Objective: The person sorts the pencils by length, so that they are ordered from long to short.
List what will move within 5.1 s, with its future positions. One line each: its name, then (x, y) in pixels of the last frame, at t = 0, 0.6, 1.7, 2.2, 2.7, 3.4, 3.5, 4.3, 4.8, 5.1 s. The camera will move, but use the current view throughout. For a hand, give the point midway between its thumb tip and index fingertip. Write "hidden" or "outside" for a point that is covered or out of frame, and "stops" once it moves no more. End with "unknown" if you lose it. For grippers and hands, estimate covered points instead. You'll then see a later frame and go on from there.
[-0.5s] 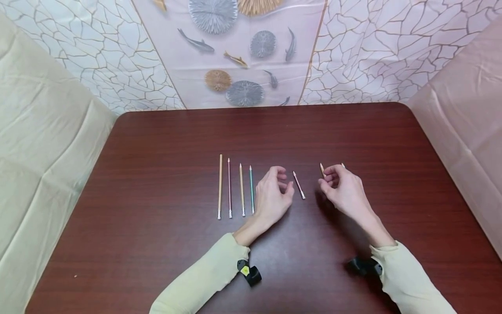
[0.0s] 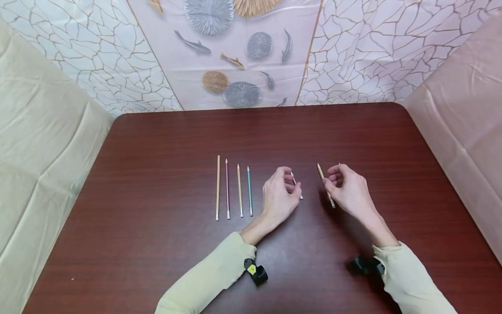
medium yellow pencil: (326, 186) (326, 186) (326, 186) (326, 186) (326, 186) (326, 186) (326, 186) (326, 186) (326, 186) (347, 171)
left hand: (300, 177) (310, 177) (328, 180) stops
right hand: (330, 176) (338, 176) (355, 175) (357, 175) (357, 176) (354, 177) (354, 177) (352, 176) stops

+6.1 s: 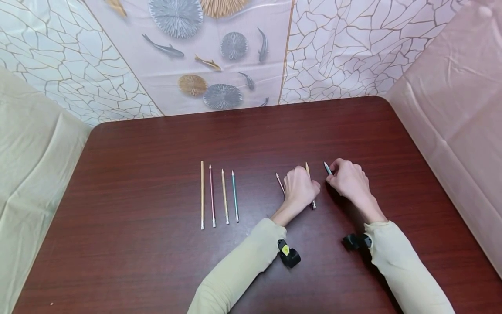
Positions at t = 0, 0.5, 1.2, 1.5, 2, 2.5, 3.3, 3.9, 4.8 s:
medium yellow pencil: (311, 185) (311, 185) (312, 185) (304, 185) (298, 185) (289, 185) (271, 186) (259, 187) (250, 190)
short teal pencil: (332, 177) (333, 177) (329, 179) (326, 179) (318, 181) (310, 180) (293, 183) (280, 186) (270, 188)
left hand: (315, 182) (314, 181) (316, 178) (309, 179) (302, 179) (294, 179) (276, 179) (264, 179) (255, 182)
right hand: (335, 174) (335, 175) (332, 174) (328, 173) (321, 174) (314, 174) (298, 176) (284, 178) (276, 180)

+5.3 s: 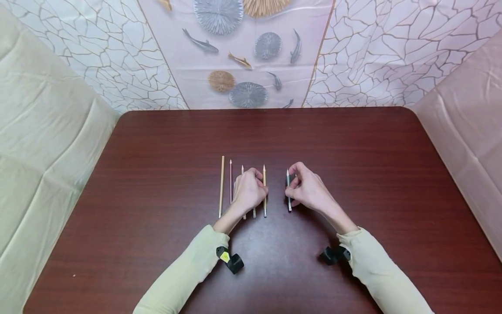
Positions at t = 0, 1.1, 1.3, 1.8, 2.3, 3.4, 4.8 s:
short teal pencil: (289, 190) (288, 190) (288, 191) (285, 193) (281, 195) (277, 198) (275, 198)
right hand: (294, 183) (294, 183) (293, 184) (292, 189) (287, 191) (280, 192) (278, 192)

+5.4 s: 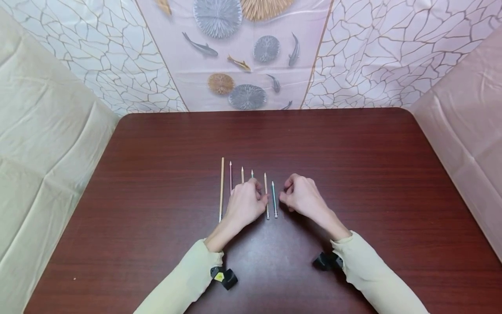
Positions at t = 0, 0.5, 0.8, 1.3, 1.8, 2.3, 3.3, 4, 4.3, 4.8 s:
short red pencil: (295, 184) (295, 184) (295, 184) (295, 184) (294, 188) (293, 193) (279, 200) (272, 200) stops
left hand: (268, 192) (250, 187) (240, 186) (229, 187) (227, 189) stops
right hand: (289, 190) (313, 183) (306, 181) (302, 182) (303, 185) (303, 188) (295, 193) (291, 194) stops

